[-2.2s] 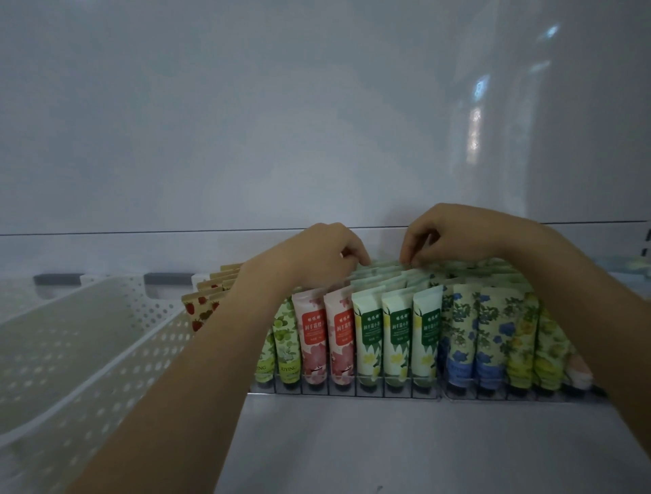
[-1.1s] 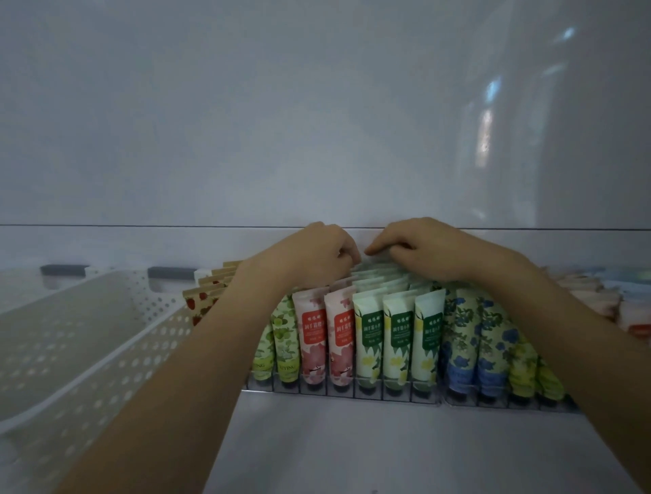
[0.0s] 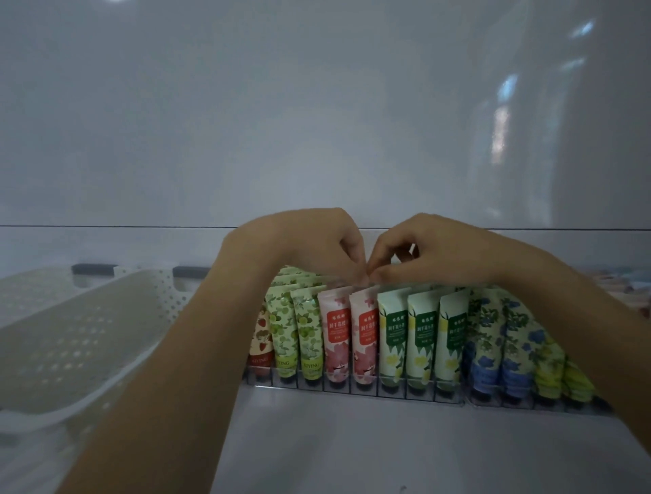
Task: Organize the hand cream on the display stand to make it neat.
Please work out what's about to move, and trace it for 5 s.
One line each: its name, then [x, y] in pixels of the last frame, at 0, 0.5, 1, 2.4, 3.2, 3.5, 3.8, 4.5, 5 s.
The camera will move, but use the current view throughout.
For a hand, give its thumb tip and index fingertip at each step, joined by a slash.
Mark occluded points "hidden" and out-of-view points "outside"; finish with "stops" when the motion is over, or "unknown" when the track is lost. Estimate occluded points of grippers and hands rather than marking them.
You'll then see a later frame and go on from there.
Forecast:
left hand: [372, 279]/[364, 280] [366, 293]/[369, 290] [358, 287]/[367, 284] [314, 291]/[326, 285] [279, 280]/[301, 279] [285, 279]/[303, 283] [349, 247]/[365, 256] [387, 265]/[394, 273] [379, 265]/[391, 268]
right hand: [364, 274]/[361, 280] [372, 286]/[371, 282] [388, 268]/[383, 268] [433, 303]/[432, 294] [425, 261]/[424, 255] [421, 261]/[418, 258] [403, 274]/[399, 273] [419, 284]/[417, 285] [406, 276]/[404, 275]

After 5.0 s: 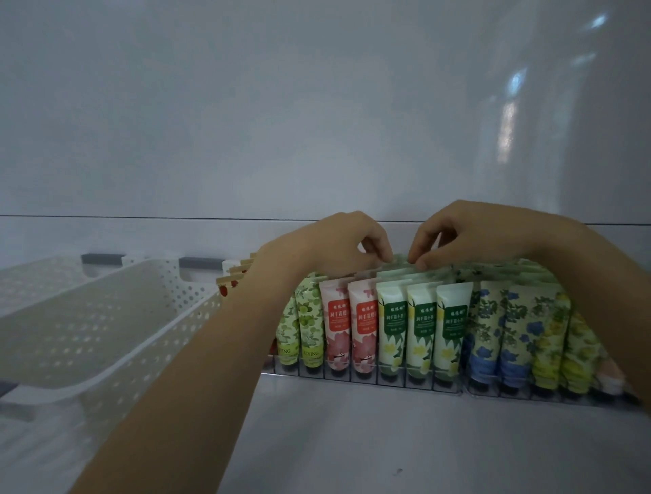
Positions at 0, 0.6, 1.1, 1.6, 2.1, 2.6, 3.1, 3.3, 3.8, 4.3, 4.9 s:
left hand: [381, 257]/[392, 260] [373, 261]/[386, 258] [346, 261]/[362, 266] [329, 253]/[345, 256] [327, 264]/[329, 265] [317, 244]/[324, 249] [355, 238]/[374, 249] [354, 246]/[376, 258] [299, 228]/[321, 237] [290, 230]/[315, 238] [297, 233]/[321, 244]
right hand: [407, 268]/[404, 267] [399, 268]/[396, 272] [395, 252]/[394, 259] [398, 247]/[394, 254] [404, 244]/[401, 251] [414, 240]/[409, 247] [391, 258]/[389, 259] [391, 258]/[391, 262] [435, 252]/[430, 253] [431, 254]/[428, 257] [438, 249]/[424, 259]

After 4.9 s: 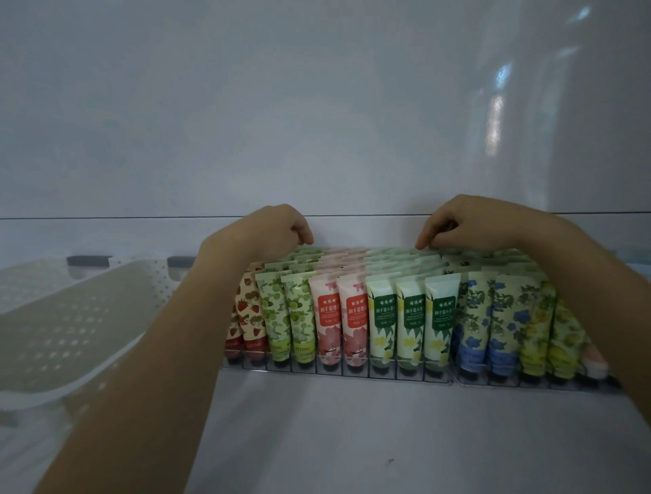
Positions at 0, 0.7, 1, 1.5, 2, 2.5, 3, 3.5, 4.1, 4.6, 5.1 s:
left hand: [286, 229]/[311, 240] [398, 214]/[413, 217] [460, 225]/[475, 234] [456, 244]/[469, 252] [488, 264]/[480, 269] [482, 268]/[485, 268] [483, 252]/[484, 258] [466, 237]/[472, 242] [463, 254]/[469, 262] [436, 240]/[449, 248] [426, 240]/[438, 249]
right hand: [427, 241]/[413, 252] [445, 214]/[441, 214] [501, 260]/[497, 257] [469, 281]/[451, 282] [501, 286]/[508, 281] [501, 288]/[509, 286] [510, 246]/[511, 246] [501, 239]/[506, 238] [486, 267]/[480, 272] [463, 242]/[449, 245] [453, 257]/[444, 259]

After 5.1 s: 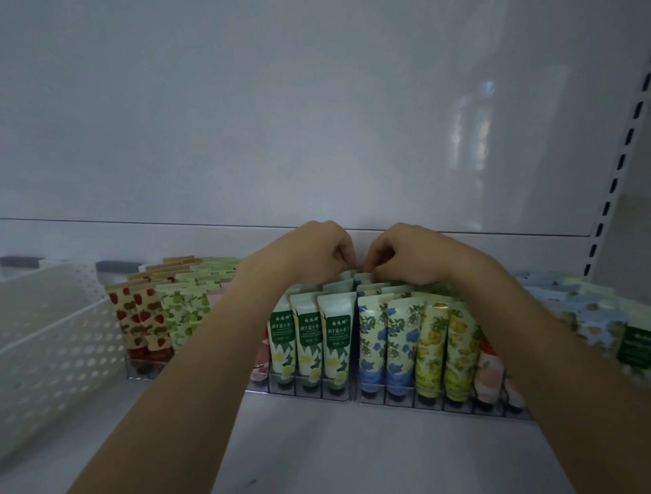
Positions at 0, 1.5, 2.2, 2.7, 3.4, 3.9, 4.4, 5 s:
left hand: [343, 255]/[357, 264] [350, 244]/[369, 252] [358, 251]/[373, 257] [383, 255]/[401, 261] [391, 256]/[408, 276] [393, 261]/[408, 279] [394, 277]/[405, 284] [415, 293]/[417, 294]
right hand: [366, 273]/[358, 275] [398, 242]/[380, 250] [410, 243]/[386, 253] [418, 260]/[405, 262] [419, 277]/[410, 274] [420, 272]/[411, 275] [426, 279]/[425, 278] [421, 308]/[424, 299]

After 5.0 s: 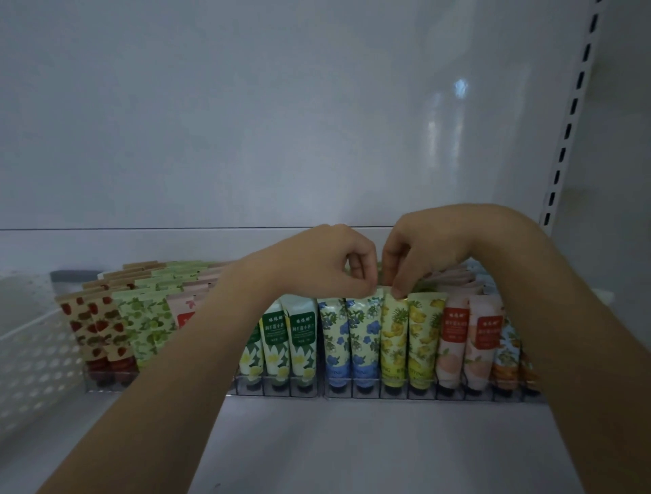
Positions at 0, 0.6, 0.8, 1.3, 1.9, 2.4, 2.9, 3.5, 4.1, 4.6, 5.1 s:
left hand: [377, 287]/[378, 288] [385, 272]/[389, 278] [402, 281]/[406, 288] [390, 266]/[394, 274] [392, 276]/[401, 277] [388, 260]/[393, 262] [381, 249]/[388, 255] [372, 253]/[386, 257] [381, 241]/[392, 246] [431, 290]/[437, 290] [433, 288]/[437, 288]
right hand: [383, 301]/[384, 292] [402, 276]/[399, 273] [422, 287]/[415, 285] [412, 270]/[405, 268] [412, 286]/[406, 286] [404, 263]/[394, 263] [401, 253]/[396, 256] [409, 256]/[390, 261] [428, 240]/[421, 240] [443, 298]/[445, 288] [455, 295]/[454, 291]

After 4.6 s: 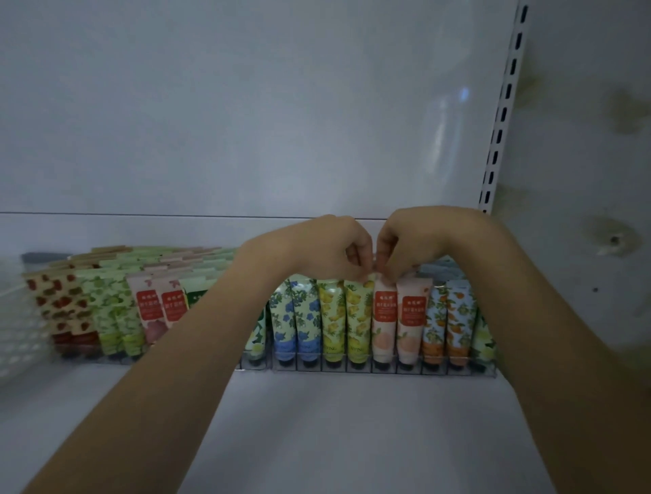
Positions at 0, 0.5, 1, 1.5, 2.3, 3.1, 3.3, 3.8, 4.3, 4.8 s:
left hand: [367, 275]/[372, 275] [369, 273]/[372, 273] [389, 271]/[381, 273] [366, 248]/[369, 253] [358, 260]/[365, 261] [356, 244]/[370, 251] [362, 241]/[375, 250] [371, 252]/[382, 257] [377, 244]/[390, 247] [368, 242]/[388, 241]
right hand: [379, 282]/[379, 273] [386, 279]/[382, 275] [405, 280]/[405, 280] [387, 258]/[381, 256] [381, 267]/[379, 263] [396, 240]/[394, 241] [389, 249]/[381, 248] [390, 255]/[384, 254] [394, 256]/[387, 254] [392, 244]/[384, 241]

